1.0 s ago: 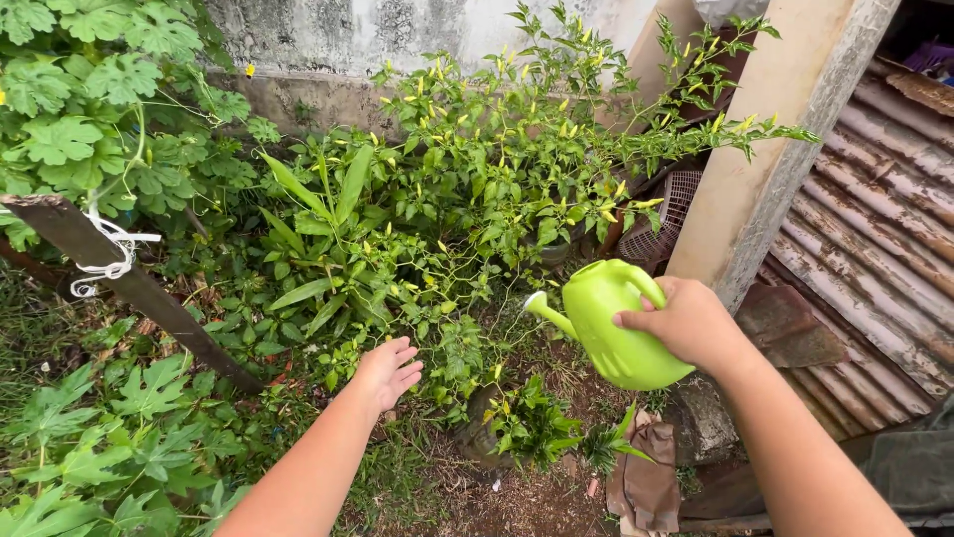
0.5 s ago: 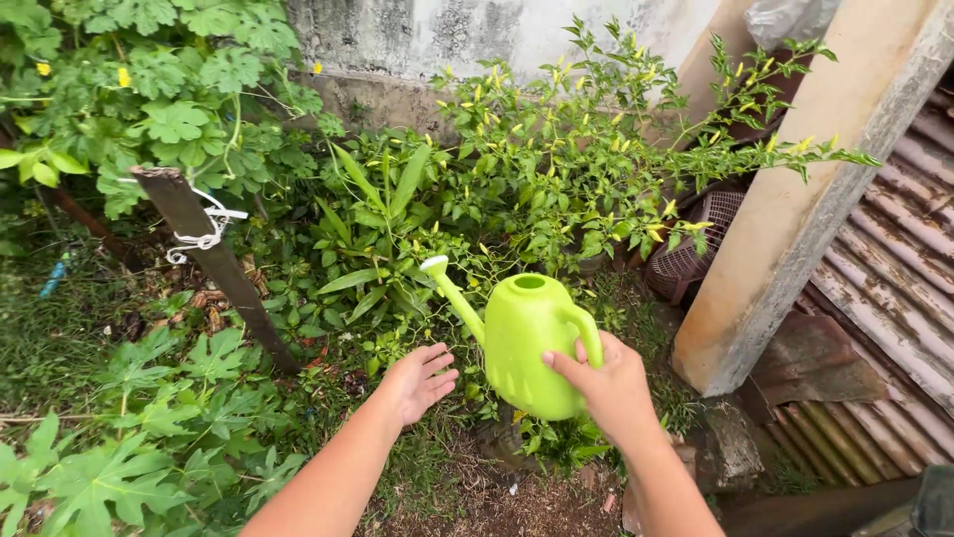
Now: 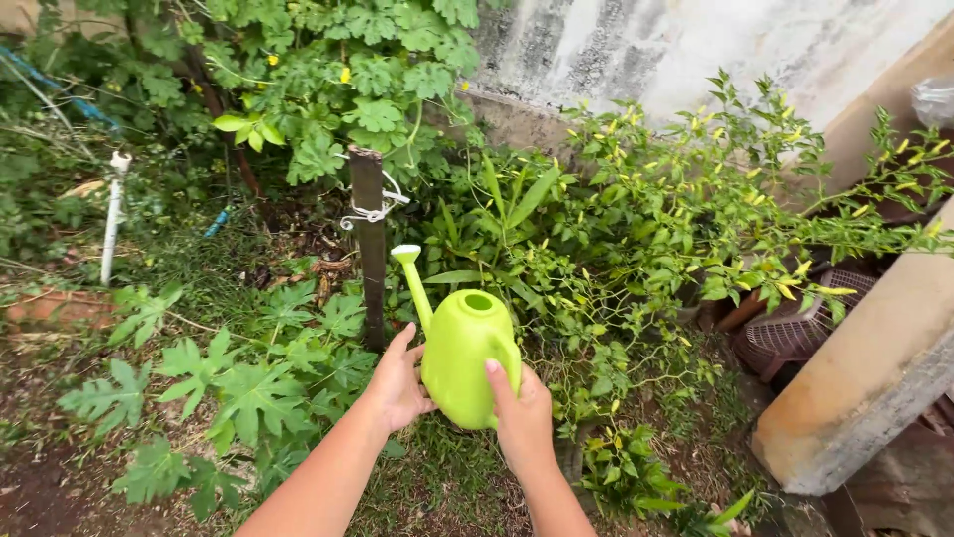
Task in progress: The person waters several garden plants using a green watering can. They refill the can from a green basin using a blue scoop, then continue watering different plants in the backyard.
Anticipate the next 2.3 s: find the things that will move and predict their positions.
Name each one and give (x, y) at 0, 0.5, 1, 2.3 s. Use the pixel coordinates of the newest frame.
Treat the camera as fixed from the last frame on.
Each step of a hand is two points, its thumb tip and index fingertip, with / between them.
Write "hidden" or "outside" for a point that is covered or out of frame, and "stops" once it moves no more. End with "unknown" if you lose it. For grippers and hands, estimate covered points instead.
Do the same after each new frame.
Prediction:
lime green watering can: (468, 359) (335, 408) (271, 442) outside
left hand: (412, 327)/(442, 342) (283, 379)/(307, 381) (223, 493)/(238, 492) outside
right hand: (490, 364)/(481, 373) (396, 399)/(365, 423) (306, 442)/(291, 475) outside

